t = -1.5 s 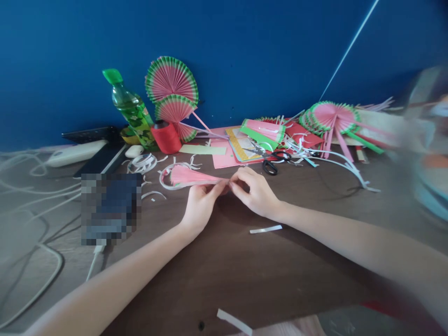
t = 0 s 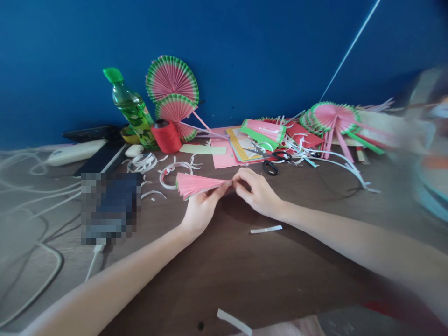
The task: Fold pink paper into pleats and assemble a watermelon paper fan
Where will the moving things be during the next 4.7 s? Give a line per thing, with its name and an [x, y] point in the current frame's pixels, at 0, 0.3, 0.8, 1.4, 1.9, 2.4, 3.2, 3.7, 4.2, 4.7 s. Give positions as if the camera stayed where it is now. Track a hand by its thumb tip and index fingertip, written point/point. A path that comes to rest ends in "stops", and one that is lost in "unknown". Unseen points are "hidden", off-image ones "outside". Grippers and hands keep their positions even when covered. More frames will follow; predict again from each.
pink pleated paper with green edges: [203, 184] [202, 183] [205, 186] [204, 185] [193, 170] [192, 167] [204, 171] stops
left hand: [228, 185]/[231, 182] [228, 184]/[232, 182] [228, 188]/[229, 182] [229, 185]/[231, 183] [210, 170]/[212, 173] [203, 168]/[206, 172] [213, 174]/[214, 182] [214, 175]/[216, 182] stops
right hand: [235, 184]/[238, 191] [234, 186]/[237, 192] [234, 184]/[236, 192] [237, 186]/[240, 194] [241, 178]/[241, 184] [244, 165]/[249, 171] [234, 187]/[229, 188] [233, 188]/[232, 190] [231, 189]/[232, 183] [229, 192]/[230, 186]

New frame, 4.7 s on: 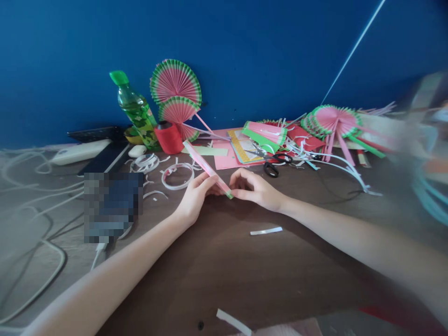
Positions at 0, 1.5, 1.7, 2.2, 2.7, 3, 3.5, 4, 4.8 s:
pink pleated paper with green edges: [209, 171] [219, 172] [218, 172] [218, 172] [219, 172] [218, 173] [224, 169] [228, 167] [226, 170]
left hand: [219, 177]/[221, 183] [231, 190]/[234, 195] [230, 191]/[235, 193] [229, 193]/[234, 194] [232, 191]/[235, 190] [231, 192]/[234, 195] [231, 187]/[235, 187] stops
right hand: [230, 193]/[232, 187] [235, 185]/[230, 188] [234, 186]/[229, 187] [236, 187]/[228, 189] [234, 185]/[229, 187] [235, 187]/[229, 188] [238, 180]/[232, 179] [238, 178]/[233, 180] [237, 181]/[234, 186]

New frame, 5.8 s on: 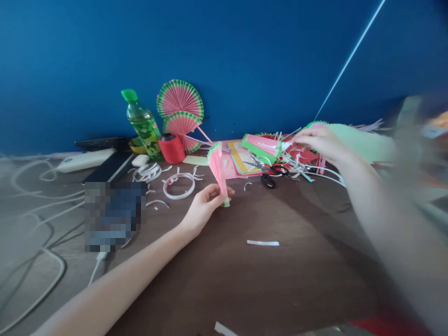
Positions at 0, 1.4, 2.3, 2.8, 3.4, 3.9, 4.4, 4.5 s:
pink pleated paper with green edges: [220, 173] [210, 173] [188, 160] [187, 159] [191, 162] [188, 161] [192, 158] [195, 160]
pink pleated paper with green edges: [262, 145] [265, 106] [225, 152] [218, 159] [223, 162] [220, 162] [225, 158] [228, 153]
left hand: [229, 194]/[230, 191] [226, 197]/[224, 184] [214, 170]/[214, 170] [215, 173]/[212, 178] [218, 176]/[215, 182] [215, 174]/[213, 182] [205, 163]/[211, 174] [206, 165]/[209, 173]
right hand: [291, 140]/[291, 143] [279, 119]/[276, 109] [245, 150]/[235, 130] [234, 159]/[224, 147] [224, 176]/[218, 157] [221, 183]/[215, 167] [220, 175]/[218, 170] [222, 169]/[221, 168]

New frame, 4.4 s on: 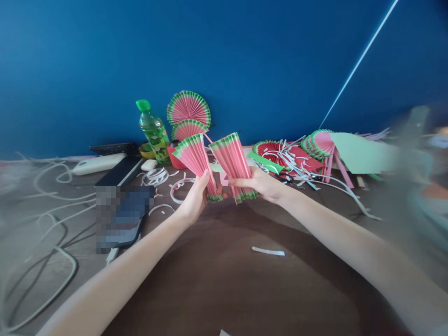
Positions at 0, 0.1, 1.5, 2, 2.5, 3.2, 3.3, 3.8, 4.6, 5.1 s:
pink pleated paper with green edges: [201, 165] [204, 167] [207, 169] [210, 171] stops
left hand: [214, 170]/[218, 181] [215, 172]/[216, 180] [219, 178]/[221, 185] [221, 179]/[223, 185] [222, 181]/[226, 176] [224, 182]/[227, 179] [224, 182]/[227, 178] [226, 182]/[227, 179] [225, 182]/[227, 176] [225, 181]/[226, 173]
right hand: [227, 182]/[225, 177] [230, 177]/[228, 175] [228, 179]/[227, 178] [225, 183]/[227, 180] [223, 185]/[225, 181] [222, 189]/[224, 183] [222, 189]/[222, 181] [221, 189]/[221, 178] [226, 184]/[224, 175] [224, 181]/[218, 171]

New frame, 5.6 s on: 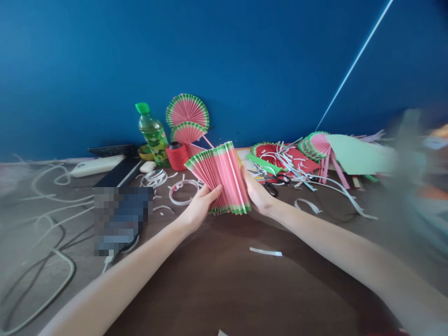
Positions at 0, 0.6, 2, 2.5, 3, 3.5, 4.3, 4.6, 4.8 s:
pink pleated paper with green edges: [209, 176] [207, 175] [215, 184] [222, 190] [227, 202] [229, 206] [232, 208] [232, 207] [233, 200]
pink pleated paper with green edges: [232, 177] [230, 176] [223, 186] [228, 191] [231, 202] [233, 206] [236, 208] [236, 207] [237, 200]
left hand: [223, 185]/[227, 178] [217, 182]/[217, 174] [230, 192]/[235, 189] [233, 195]/[230, 209] [241, 211]/[229, 219] [244, 213]/[229, 224] [246, 219]/[231, 229] [244, 212]/[232, 226] [241, 207]/[236, 217]

